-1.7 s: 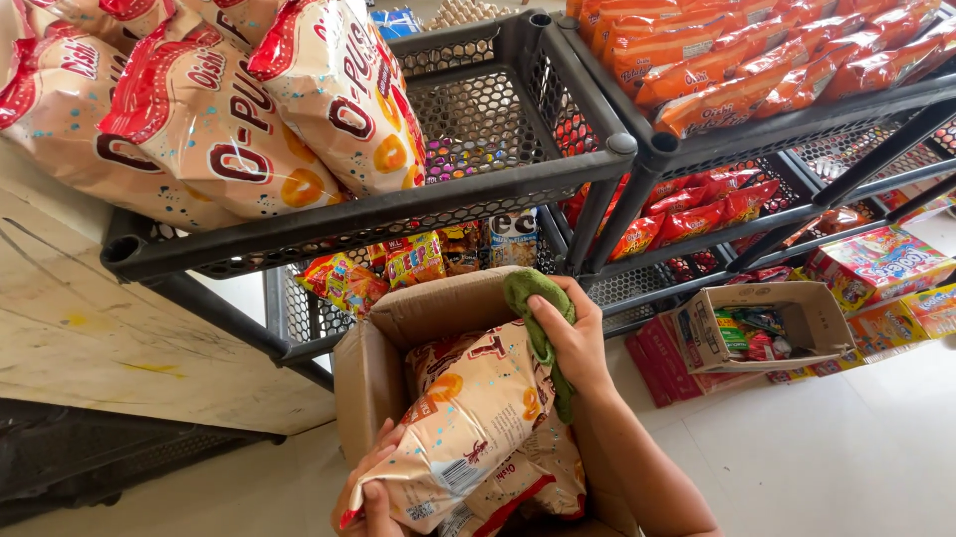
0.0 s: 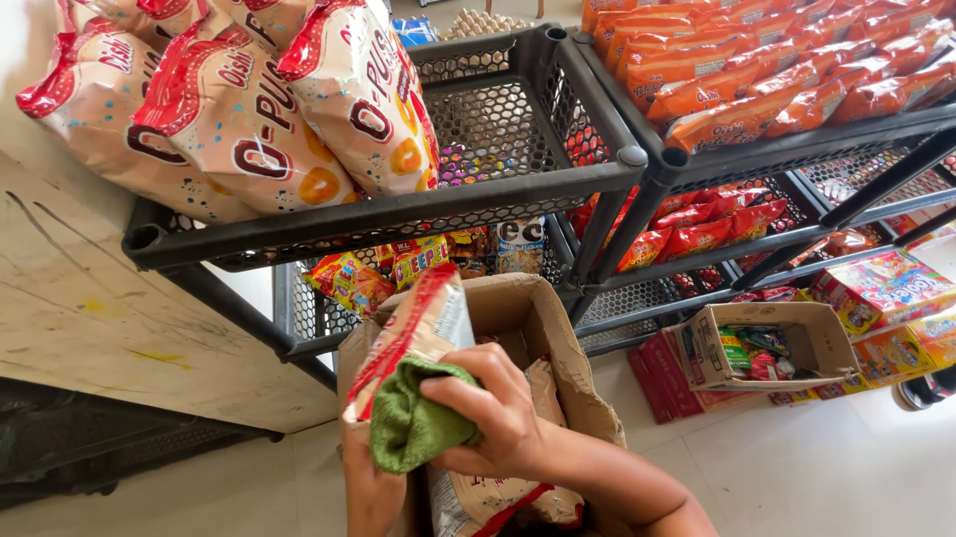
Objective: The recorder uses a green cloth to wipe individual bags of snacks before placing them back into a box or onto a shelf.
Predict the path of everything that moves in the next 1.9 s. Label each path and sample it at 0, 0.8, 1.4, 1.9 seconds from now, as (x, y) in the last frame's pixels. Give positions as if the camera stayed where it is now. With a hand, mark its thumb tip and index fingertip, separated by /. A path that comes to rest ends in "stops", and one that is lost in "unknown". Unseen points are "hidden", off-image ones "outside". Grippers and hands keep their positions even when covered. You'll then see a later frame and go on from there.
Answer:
green cloth: (415, 418) (390, 389) (397, 367) (397, 369)
beige and red O-Puff snack bag: (415, 346) (424, 377) (430, 401) (429, 399)
left hand: (403, 528)/(381, 477) (400, 440)/(396, 406) stops
right hand: (417, 442)/(429, 382) (396, 424)/(385, 371) (402, 390)/(397, 345) (402, 394)/(397, 349)

